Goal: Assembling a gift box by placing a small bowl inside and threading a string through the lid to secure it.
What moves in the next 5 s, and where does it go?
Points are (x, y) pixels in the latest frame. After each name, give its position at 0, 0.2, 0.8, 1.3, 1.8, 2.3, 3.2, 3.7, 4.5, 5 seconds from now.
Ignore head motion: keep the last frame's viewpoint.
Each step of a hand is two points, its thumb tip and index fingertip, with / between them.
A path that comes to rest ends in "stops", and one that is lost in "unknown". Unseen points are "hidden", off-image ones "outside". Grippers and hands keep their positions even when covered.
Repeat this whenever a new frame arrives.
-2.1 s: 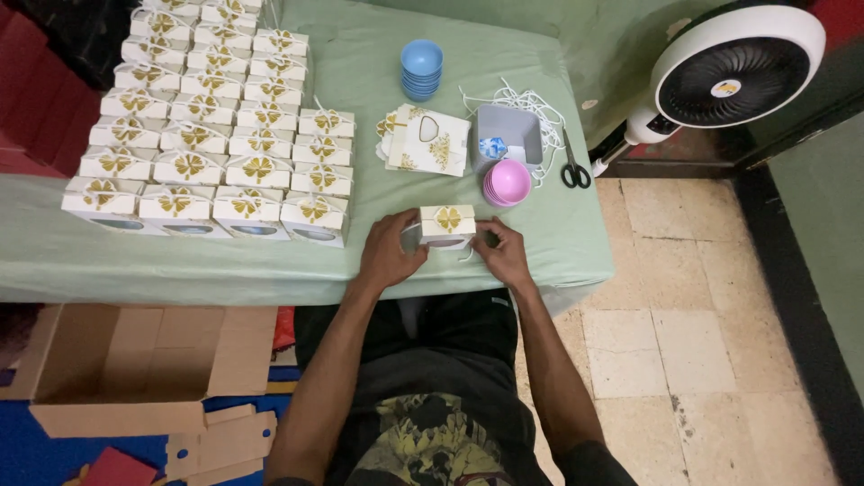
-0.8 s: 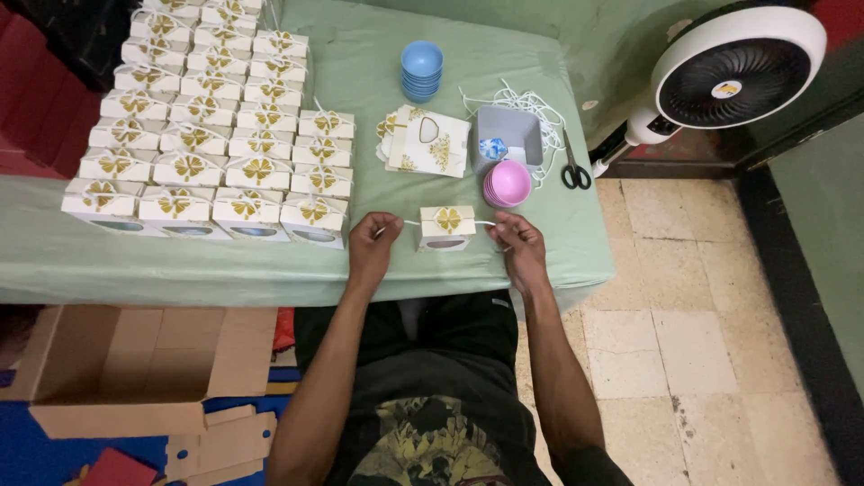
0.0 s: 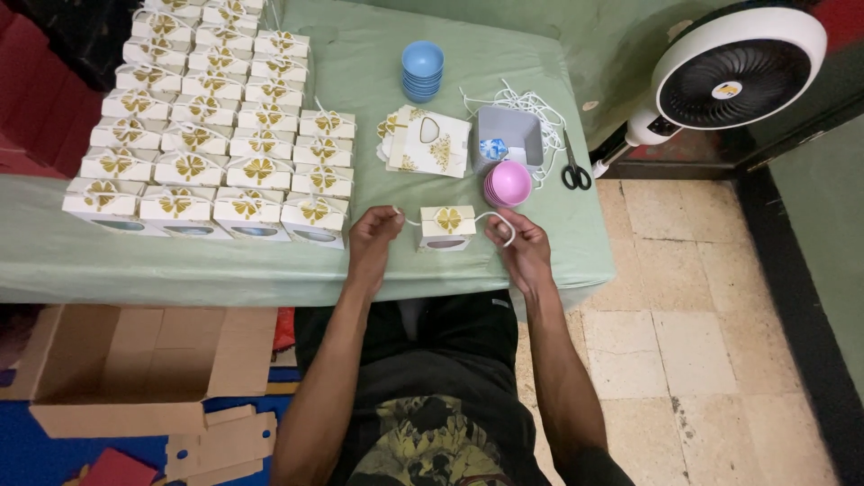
white string: (487, 213) (487, 211) (484, 200) (472, 200) (471, 192) (449, 192) (450, 198) (458, 194) (463, 196) (453, 197)
left hand: (403, 218)/(399, 211) (406, 212)/(402, 208) (426, 212)/(426, 209) (421, 206)/(421, 204) (419, 201)/(418, 202) (425, 198)/(424, 200) (438, 199)/(440, 200) (440, 196)/(442, 197) (433, 195)/(437, 200) (452, 202)/(451, 205)
right hand: (498, 227)/(499, 209) (499, 216)/(497, 205) (480, 209)/(477, 202) (473, 207)/(467, 203) (473, 202)/(471, 196) (471, 203)/(473, 192) (458, 201)/(455, 194) (458, 196)/(458, 189) (461, 201)/(462, 195) (455, 201)/(455, 193)

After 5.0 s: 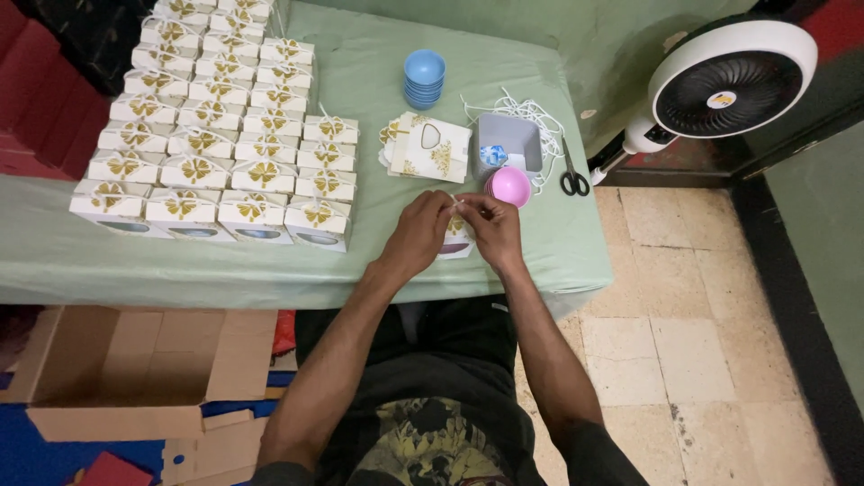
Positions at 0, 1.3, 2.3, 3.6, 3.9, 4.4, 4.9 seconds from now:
right hand: (455, 205)/(455, 198) (456, 206)/(453, 202) (456, 205)/(453, 203) (453, 221)/(451, 214) (448, 221)/(452, 214) (451, 216)/(455, 210) (463, 213)/(463, 207)

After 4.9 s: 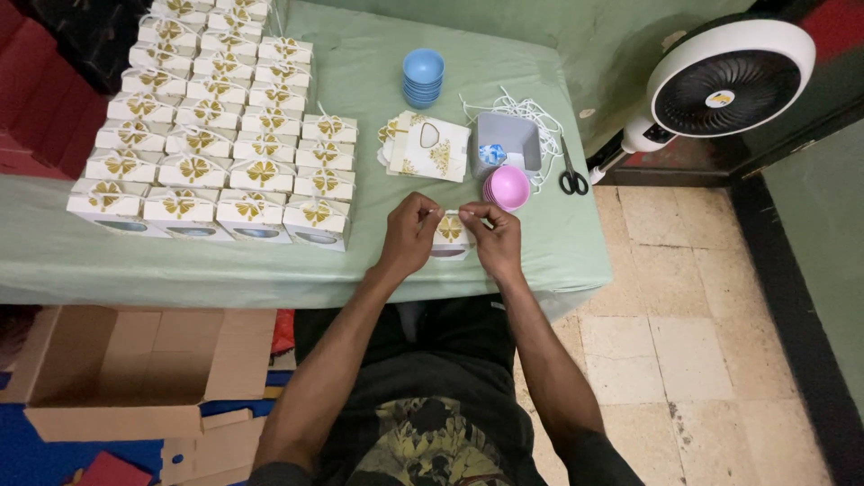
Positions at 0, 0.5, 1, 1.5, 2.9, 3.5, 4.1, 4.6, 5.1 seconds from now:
left hand: (438, 208)/(437, 211) (437, 212)/(438, 216) (433, 213)/(434, 217) (429, 214)/(431, 217) (432, 211)/(432, 213) (441, 212)/(434, 210) (450, 219)/(444, 197) (455, 225)/(448, 195) (453, 220)/(454, 212)

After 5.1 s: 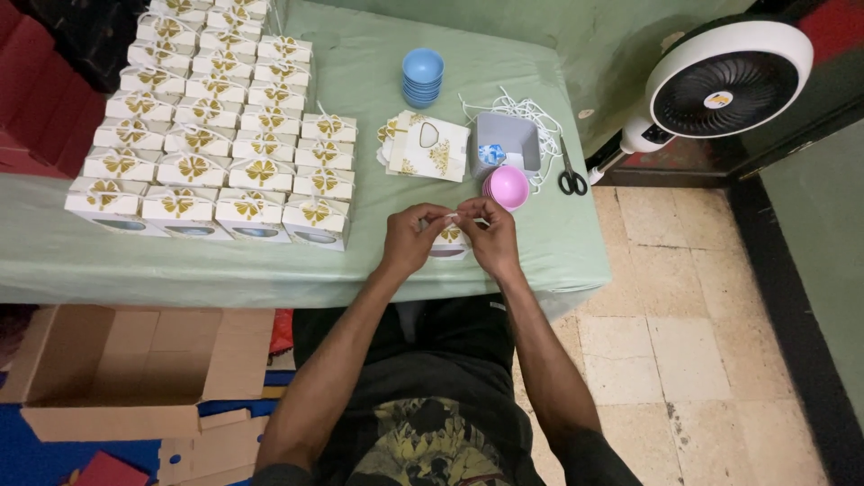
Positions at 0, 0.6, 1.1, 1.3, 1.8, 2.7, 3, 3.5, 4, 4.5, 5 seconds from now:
left hand: (453, 220)/(453, 211) (450, 220)/(451, 215) (449, 218)/(450, 215) (449, 217)/(448, 215) (451, 217)/(447, 218) (449, 220)/(448, 222) (449, 217)/(446, 220) (445, 214)/(444, 217) (442, 211)/(441, 216) stops

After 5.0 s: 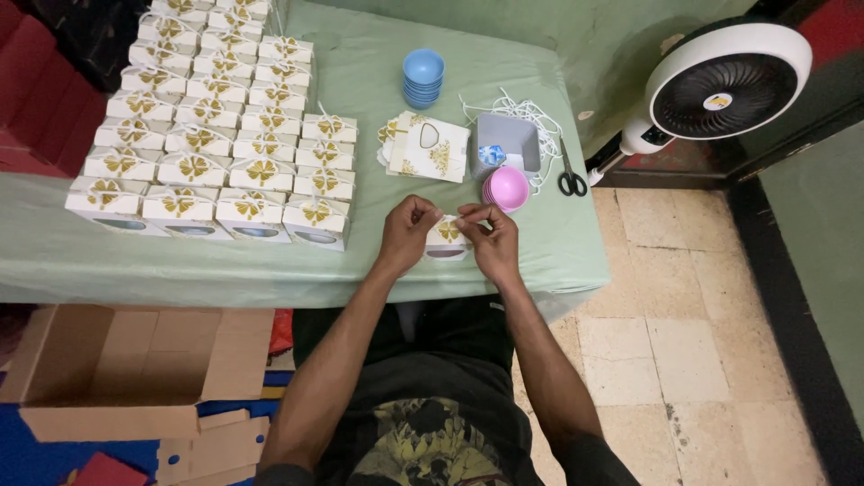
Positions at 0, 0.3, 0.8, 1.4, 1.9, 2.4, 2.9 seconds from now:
left hand: (437, 210)/(436, 214) (435, 210)/(435, 214) (435, 210)/(434, 213) (435, 211)/(434, 213) (435, 211)/(435, 214) (429, 208)/(431, 204) (426, 229)/(422, 212)
right hand: (457, 220)/(464, 222) (457, 222)/(467, 224) (459, 221)/(468, 223) (458, 222)/(467, 223) (458, 222)/(467, 224) (465, 223)/(473, 213) (457, 255)/(475, 211)

